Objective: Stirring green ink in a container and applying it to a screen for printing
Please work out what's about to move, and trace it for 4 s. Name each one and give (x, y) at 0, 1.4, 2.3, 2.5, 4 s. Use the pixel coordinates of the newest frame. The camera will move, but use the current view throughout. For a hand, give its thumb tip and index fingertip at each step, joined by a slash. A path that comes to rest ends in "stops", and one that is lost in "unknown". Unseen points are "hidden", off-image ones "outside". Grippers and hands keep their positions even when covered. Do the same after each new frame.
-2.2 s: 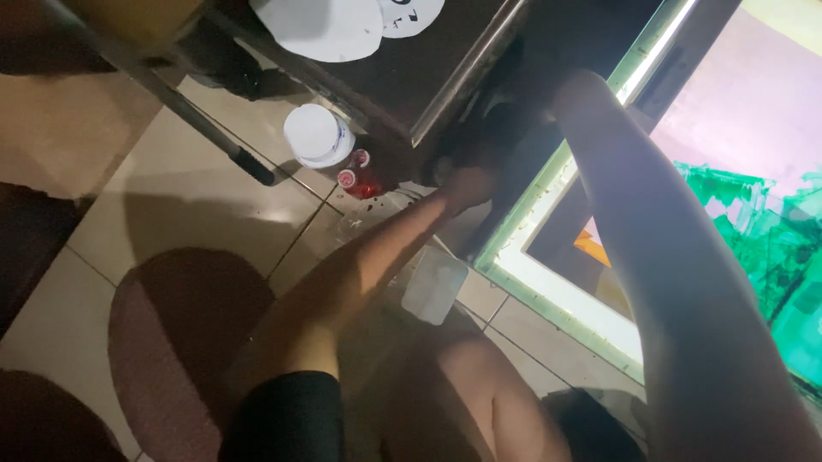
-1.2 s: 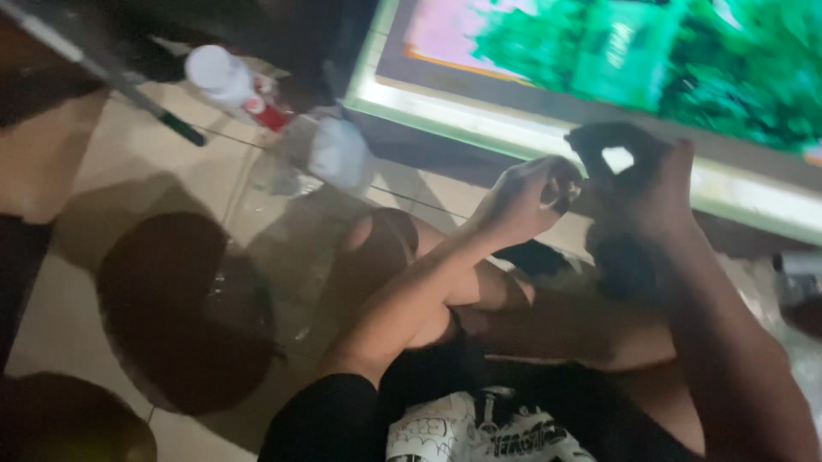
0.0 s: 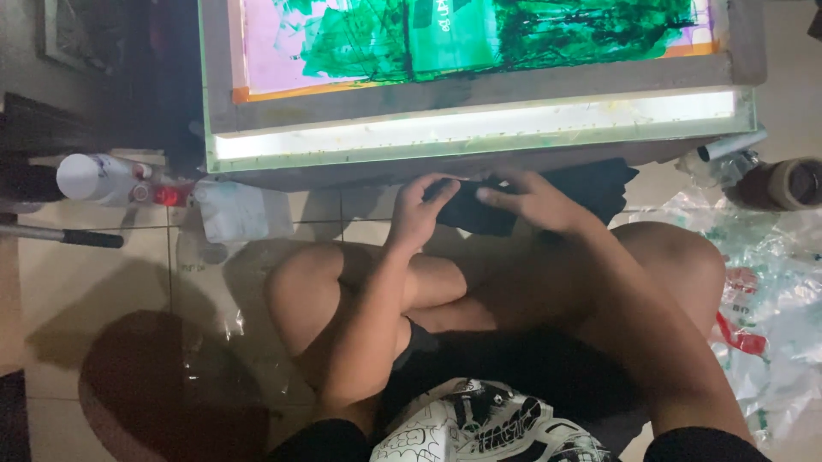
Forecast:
small metal-handled squeegee: (732, 144) (732, 144) (732, 144) (732, 144) outside
small black rag: (475, 209) (485, 214) (491, 228) stops
left hand: (458, 181)/(458, 181) (481, 194)/(469, 191) (579, 235)/(576, 232) (668, 243)/(672, 232) outside
right hand: (478, 195)/(480, 177) (517, 203)/(499, 194) (664, 217)/(654, 191) (764, 189)/(785, 169) outside

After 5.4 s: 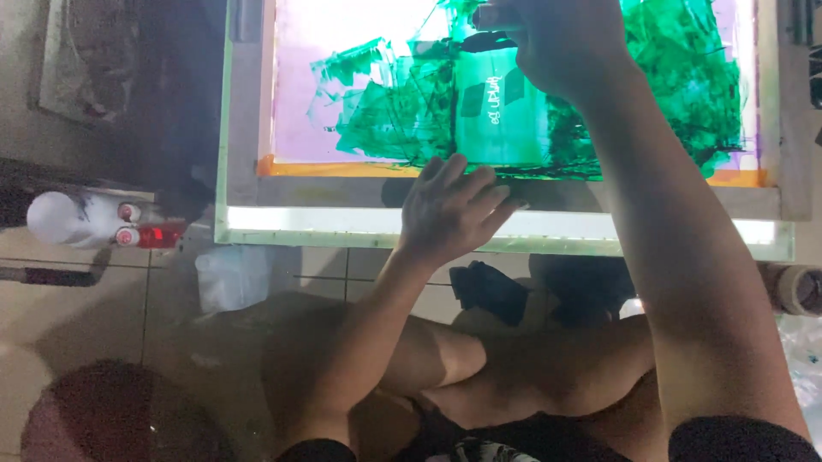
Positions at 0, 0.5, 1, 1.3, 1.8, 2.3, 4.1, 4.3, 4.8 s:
small metal-handled squeegee: (493, 21) (504, 25) (506, 27) (505, 29) (504, 30) (502, 31) hidden hidden (507, 134)
right hand: (511, 23)/(490, 13) (550, 31)/(545, 22) (528, 36)/(507, 16) (529, 28)/(506, 11) (523, 45)/(506, 38) (528, 49)/(501, 47) unknown

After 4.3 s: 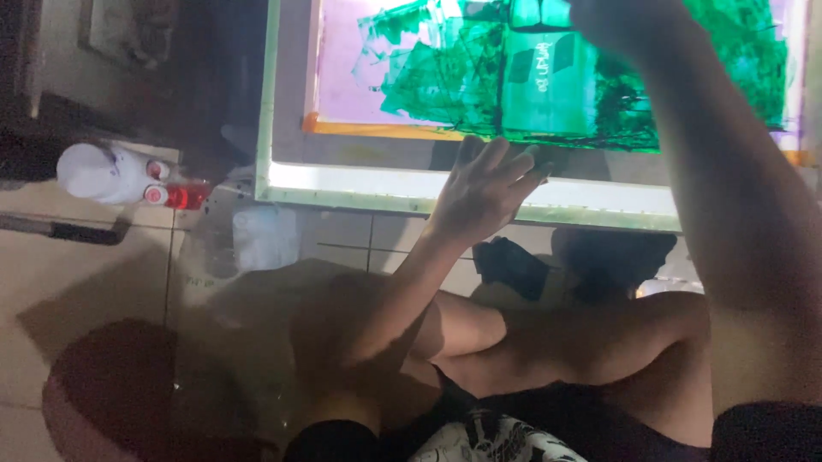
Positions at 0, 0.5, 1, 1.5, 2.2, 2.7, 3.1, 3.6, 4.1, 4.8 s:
small metal-handled squeegee: hidden (549, 117) (568, 135) (570, 137) (567, 111) (547, 121) (553, 144) (558, 149) (551, 129) outside
left hand: (533, 182)/(543, 170) (539, 186)/(538, 185) (543, 195)/(534, 198) (540, 192)/(533, 196) (537, 193)/(534, 200) (542, 197)/(536, 206) (537, 192)/(540, 196) (542, 193)/(542, 196) (537, 197)/(521, 214) (532, 191)/(535, 192)
right hand: (567, 12)/outside (574, 118)/(546, 105) (589, 152)/(575, 128) (599, 148)/(579, 121) (576, 118)/(557, 109) (570, 131)/(558, 118) (586, 154)/(571, 131) (583, 162)/(571, 142) (580, 133)/(573, 127) outside

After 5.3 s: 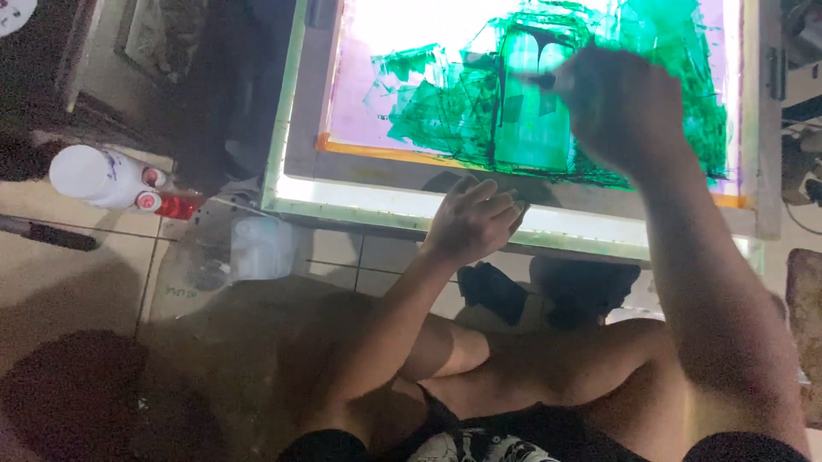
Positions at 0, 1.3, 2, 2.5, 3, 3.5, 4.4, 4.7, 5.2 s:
small metal-handled squeegee: (542, 81) (537, 139) (539, 42) (555, 128) (548, 113) (538, 141) (541, 75) (536, 157) (570, 81)
left hand: (517, 202)/(520, 203) (519, 210)/(524, 207) (521, 201)/(521, 203) (520, 207)/(522, 206) (524, 206)/(524, 211) (518, 203)/(521, 206) (520, 209)/(523, 208) (529, 222)/(511, 225) (517, 215)/(516, 221)
right hand: (564, 88)/(568, 84) (546, 140)/(561, 134) (543, 52)/(552, 36) (563, 134)/(579, 124) (558, 119)/(573, 115) (545, 139)/(564, 136) (542, 80)/(544, 74) (547, 164)/(559, 151) (562, 90)/(594, 85)

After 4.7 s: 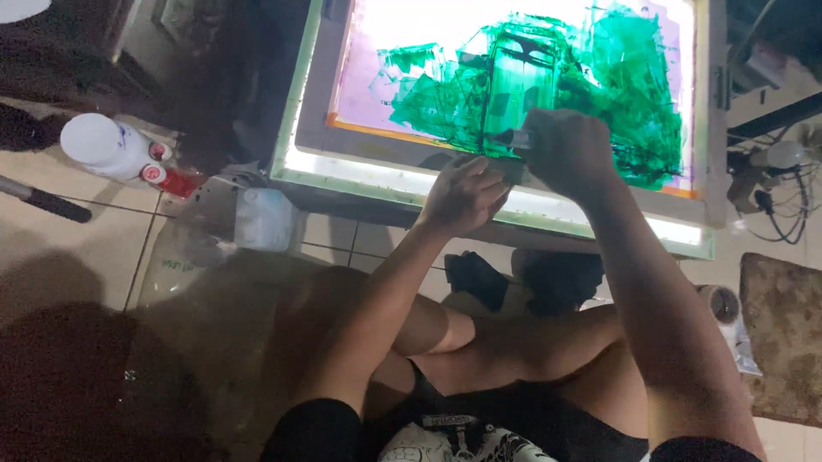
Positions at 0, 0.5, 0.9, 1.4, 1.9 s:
small metal-handled squeegee: (516, 139) (548, 67) (517, 40) (520, 95) (565, 122)
left hand: (511, 187)/(495, 191) (501, 182)/(500, 186) (498, 171)/(501, 170) (503, 175)/(498, 183) (505, 210)/(501, 215)
right hand: (525, 145)/(536, 133) (541, 73)/(567, 71) (523, 53)/(540, 39) (524, 104)/(544, 94) (552, 135)/(575, 130)

